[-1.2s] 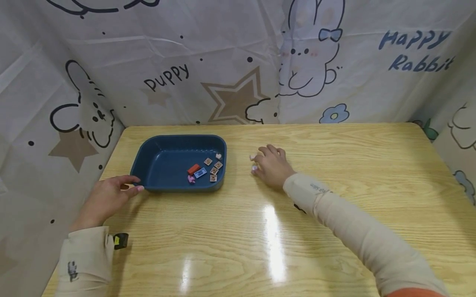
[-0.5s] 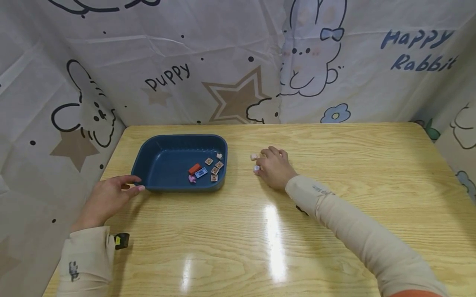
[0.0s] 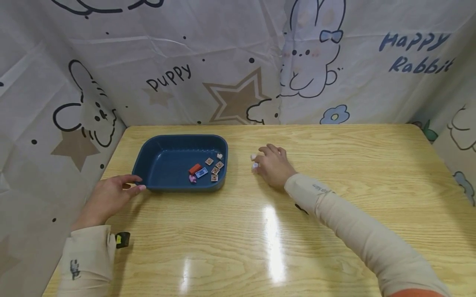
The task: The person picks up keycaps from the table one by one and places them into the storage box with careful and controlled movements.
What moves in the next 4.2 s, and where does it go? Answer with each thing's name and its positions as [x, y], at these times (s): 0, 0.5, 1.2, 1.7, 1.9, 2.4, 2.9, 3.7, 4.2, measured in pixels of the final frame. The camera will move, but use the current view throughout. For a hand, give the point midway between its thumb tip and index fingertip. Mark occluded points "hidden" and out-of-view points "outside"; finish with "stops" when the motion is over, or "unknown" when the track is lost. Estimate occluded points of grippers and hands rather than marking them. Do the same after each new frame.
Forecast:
pale lavender keycap: [255, 166] [233, 153] [207, 162] [210, 171] stops
pale pink keycap: [254, 157] [254, 157] [254, 157] hidden hidden hidden [253, 158] [245, 154] [216, 150]
right hand: [249, 165] [228, 154] [204, 154] [228, 146] [237, 145] [248, 152] [247, 159] [238, 154] [211, 152]

